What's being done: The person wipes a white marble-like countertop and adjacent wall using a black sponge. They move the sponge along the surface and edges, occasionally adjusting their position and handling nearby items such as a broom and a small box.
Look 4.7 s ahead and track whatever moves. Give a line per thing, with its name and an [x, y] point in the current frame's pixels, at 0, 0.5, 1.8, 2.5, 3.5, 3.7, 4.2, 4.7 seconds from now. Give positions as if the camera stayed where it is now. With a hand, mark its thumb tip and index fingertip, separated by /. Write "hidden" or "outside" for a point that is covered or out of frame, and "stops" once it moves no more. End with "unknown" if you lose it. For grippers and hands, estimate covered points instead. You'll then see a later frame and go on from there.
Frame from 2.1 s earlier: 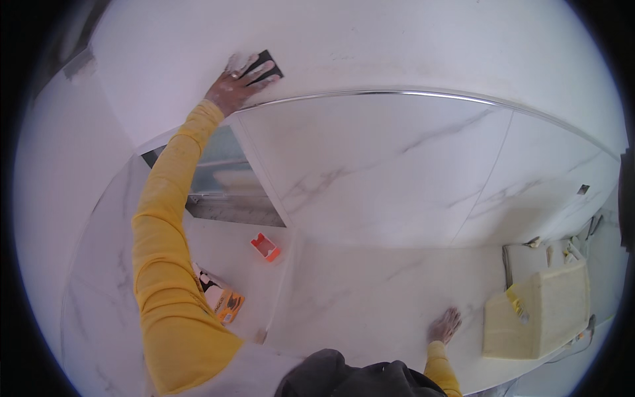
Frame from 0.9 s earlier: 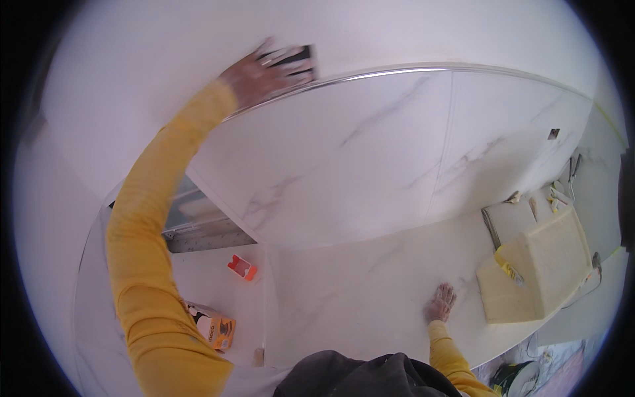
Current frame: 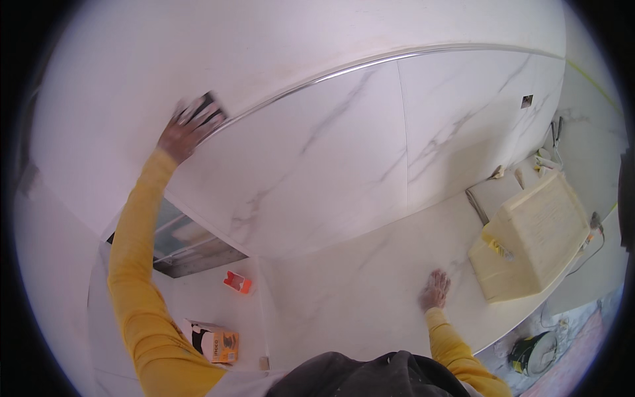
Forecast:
black sanding sponge: [206, 111] [366, 41] [342, 217] [339, 68] [271, 93] [176, 157] [426, 39] [176, 164]
left hand: [197, 130]/[219, 117] [351, 47]/[377, 32] [315, 283]/[309, 272] [272, 313]/[249, 304] [271, 312]/[247, 303] stops
right hand: [428, 286]/[434, 272] [424, 285]/[432, 270] [339, 218]/[340, 203] [339, 70]/[334, 62] [268, 99]/[273, 86] [178, 156]/[183, 150] [419, 45]/[420, 39] [180, 160]/[184, 157]

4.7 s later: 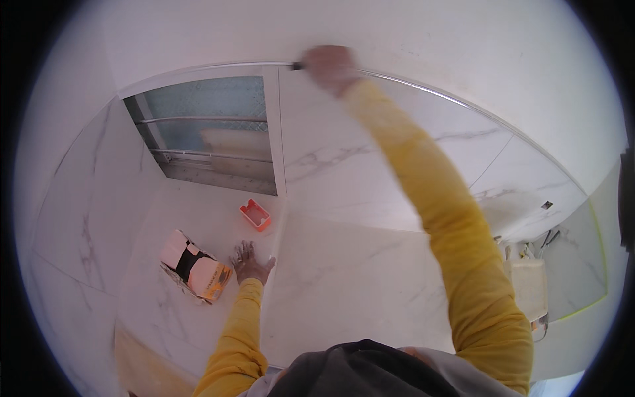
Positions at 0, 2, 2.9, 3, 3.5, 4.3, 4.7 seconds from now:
black sanding sponge: [301, 66] [280, 52] [284, 58] [308, 52] [538, 142] stops
right hand: [311, 65]/[314, 66] [288, 54]/[292, 53] [277, 61]/[280, 63] [266, 52]/[268, 55] [534, 139]/[533, 136] stops

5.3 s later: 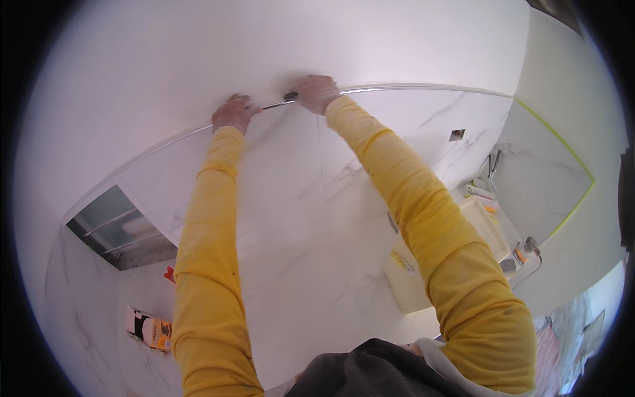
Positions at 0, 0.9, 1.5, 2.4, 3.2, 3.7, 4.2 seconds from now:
black sanding sponge: [293, 95] [330, 89] [410, 84] [309, 74] [438, 73] [312, 78] [396, 77]
left hand: [258, 107]/[249, 104] [253, 111]/[239, 108] [247, 113]/[228, 104] [265, 109]/[245, 101] [258, 110]/[238, 110] [254, 109]/[236, 105] [250, 114]/[232, 111]
right hand: [299, 93]/[298, 96] [304, 97]/[302, 97] [411, 87]/[408, 83] [307, 81]/[310, 60] [430, 75]/[430, 60] [315, 77]/[310, 65] [394, 79]/[392, 67]

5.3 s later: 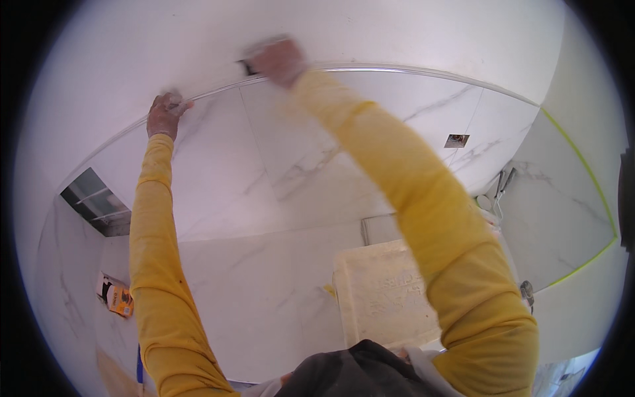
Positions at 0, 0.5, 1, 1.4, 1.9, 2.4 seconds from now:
black sanding sponge: [251, 66] [339, 55] [427, 61] [257, 68] [455, 67] [283, 64]
right hand: [259, 62]/[257, 62] [338, 55]/[337, 46] [423, 62]/[422, 49] [266, 65]/[265, 64] [448, 65]/[450, 54] [291, 59]/[288, 56]

